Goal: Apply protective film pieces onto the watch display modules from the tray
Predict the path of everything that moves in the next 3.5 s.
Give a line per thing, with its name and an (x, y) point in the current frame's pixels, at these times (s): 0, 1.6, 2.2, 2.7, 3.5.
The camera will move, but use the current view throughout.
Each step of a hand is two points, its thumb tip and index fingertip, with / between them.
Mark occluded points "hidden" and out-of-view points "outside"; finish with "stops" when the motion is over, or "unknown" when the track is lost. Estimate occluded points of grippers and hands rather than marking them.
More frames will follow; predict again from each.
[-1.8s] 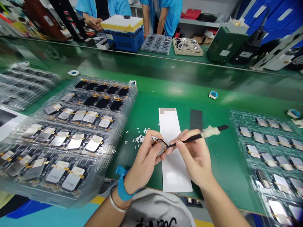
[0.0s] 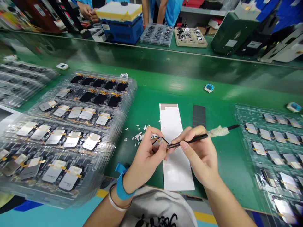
black tweezers with tape-wrapped handle: (204, 136) (175, 135) (168, 142) (184, 142) (186, 146)
watch display module: (161, 144) (132, 132) (126, 135) (62, 89) hidden
left hand: (169, 140)/(162, 140) (128, 123)/(133, 130) (125, 127)/(129, 132) (52, 70)/(65, 79) (92, 95)/(86, 93)
right hand: (182, 141)/(188, 142) (166, 137)/(155, 132) (165, 140)/(154, 138) (167, 141)/(163, 138) (169, 141)/(164, 142)

